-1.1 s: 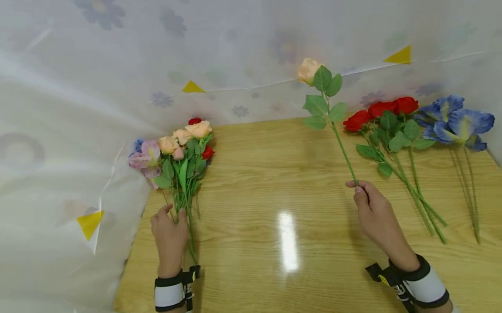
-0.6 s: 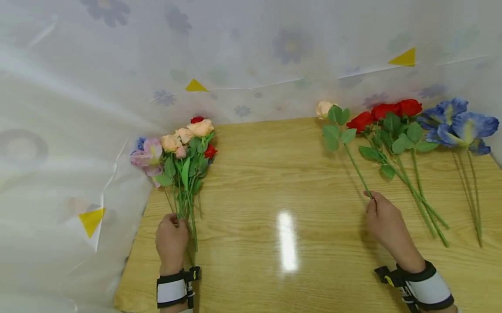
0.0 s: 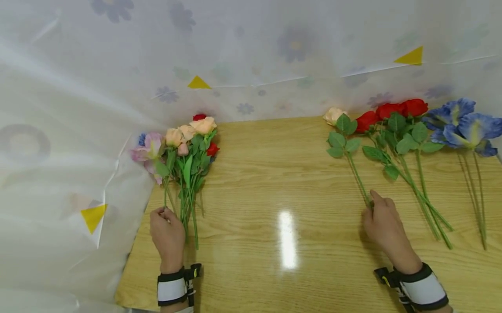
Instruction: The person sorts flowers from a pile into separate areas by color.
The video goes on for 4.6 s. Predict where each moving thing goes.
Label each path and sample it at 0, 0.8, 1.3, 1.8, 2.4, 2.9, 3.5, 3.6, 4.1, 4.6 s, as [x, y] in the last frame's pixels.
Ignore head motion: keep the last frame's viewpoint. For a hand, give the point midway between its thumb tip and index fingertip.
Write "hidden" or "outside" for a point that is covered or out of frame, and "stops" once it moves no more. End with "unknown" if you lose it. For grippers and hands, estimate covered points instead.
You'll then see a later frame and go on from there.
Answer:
peach rose: [170, 165] [155, 149] [106, 162] [130, 134] [278, 129] [278, 133] [356, 131] [357, 133] [353, 144] [355, 148]
pink tulip: [187, 178] [187, 178] [187, 178] [187, 178] [187, 178] [187, 178] [187, 178] [187, 178] [187, 176] [180, 171]
left hand: [167, 208] [164, 198] [120, 213] [164, 195] [290, 193] [274, 189] [193, 209] [193, 210] [196, 210] [183, 202]
right hand: [371, 200] [362, 203] [361, 201] [327, 200] [287, 212] [318, 205] [378, 191] [379, 192] [377, 198] [376, 203]

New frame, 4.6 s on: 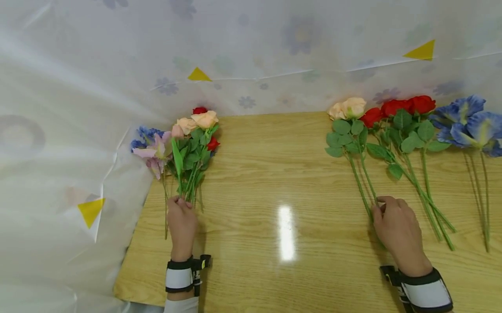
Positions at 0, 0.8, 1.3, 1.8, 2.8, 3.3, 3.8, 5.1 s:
pink tulip: [179, 167] [244, 145] [267, 154] [294, 150] [326, 165] [321, 169] stops
left hand: [182, 198] [252, 187] [295, 198] [236, 186] [184, 204] [180, 199] [185, 201] [186, 184]
right hand: [378, 203] [308, 204] [293, 210] [317, 197] [340, 194] [328, 200] [324, 203] [318, 199]

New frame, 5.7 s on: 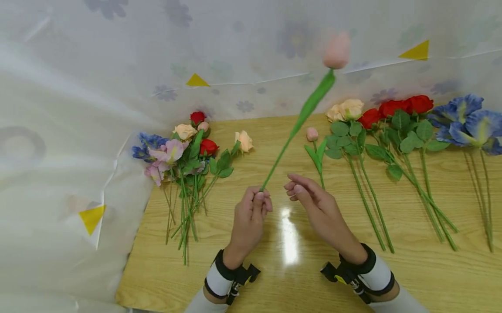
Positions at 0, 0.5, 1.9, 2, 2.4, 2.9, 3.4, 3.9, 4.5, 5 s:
pink tulip: [296, 129] [303, 127] [330, 163] [329, 163] [327, 168] stops
peach rose: [222, 167] [222, 167] [222, 167] [227, 166] [208, 148] [188, 129] [129, 142] [199, 147] [299, 115] [369, 128]
left hand: [268, 196] [279, 201] [204, 200] [202, 198] [194, 188] [184, 181] [186, 184] [255, 194] [243, 190] [198, 203]
right hand: [295, 183] [310, 184] [344, 191] [342, 193] [335, 201] [327, 199] [297, 203] [278, 213] [325, 196] [384, 190]

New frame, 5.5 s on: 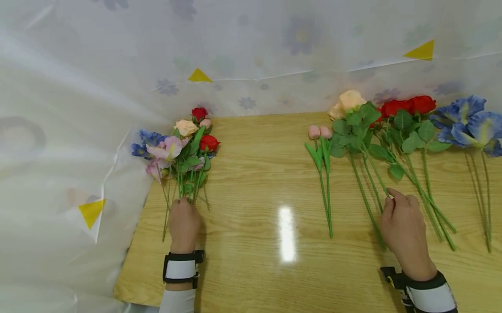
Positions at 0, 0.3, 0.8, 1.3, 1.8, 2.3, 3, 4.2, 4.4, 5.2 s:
peach rose: [365, 141] [354, 145] [382, 142] [374, 141] [375, 142] [377, 139] [346, 149] stops
pink tulip: [195, 153] [195, 153] [196, 152] [194, 136] [203, 127] [207, 127] [208, 129] [300, 145] [301, 144] [319, 166]
left hand: [192, 202] [193, 195] [197, 186] [200, 185] [210, 185] [217, 187] [218, 188] [301, 210] [285, 202] [198, 202]
right hand: [392, 195] [392, 196] [400, 195] [381, 196] [380, 198] [389, 199] [368, 208] [295, 183] [303, 182] [332, 183]

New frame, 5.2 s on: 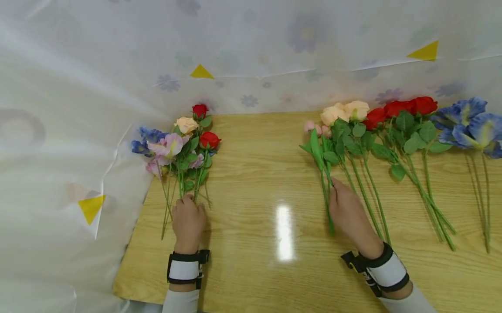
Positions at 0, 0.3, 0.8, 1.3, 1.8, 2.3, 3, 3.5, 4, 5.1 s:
pink tulip: [322, 165] [323, 167] [315, 176] stops
red rosebud with thin stem: [197, 143] [197, 143] [195, 146] [195, 139] [185, 108] [214, 87] [242, 108] [337, 90] [418, 96] [416, 140]
large open red rose: [201, 170] [201, 170] [201, 170] [201, 170] [201, 170] [201, 170] [201, 170] [201, 170] [212, 179] [193, 152]
left hand: [199, 201] [196, 202] [193, 200] [190, 191] [188, 183] [228, 180] [286, 194] [210, 195] [196, 204] [186, 189]
right hand: [334, 182] [335, 188] [329, 196] [326, 197] [322, 196] [294, 200] [291, 207] [358, 187] [425, 194] [444, 215]

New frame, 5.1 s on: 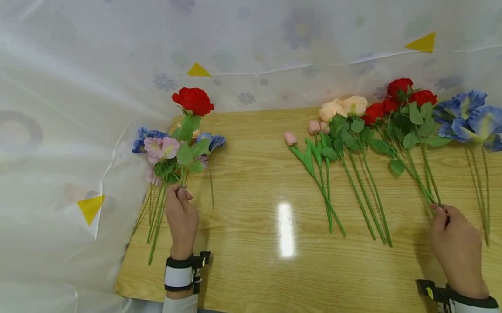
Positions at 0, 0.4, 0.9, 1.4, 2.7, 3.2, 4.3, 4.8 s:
large open red rose: [186, 148] [181, 148] [190, 140] [249, 136] [361, 124] [421, 118] [447, 156] [435, 159]
blue iris: [209, 158] [209, 158] [209, 158] [209, 158] [209, 158] [209, 158] [212, 142] [221, 142]
left hand: [185, 188] [187, 187] [204, 183] [264, 186] [228, 187] [215, 193] [232, 193] [240, 197]
right hand: [443, 209] [442, 215] [425, 204] [338, 198] [372, 190] [420, 189] [450, 201] [428, 205]

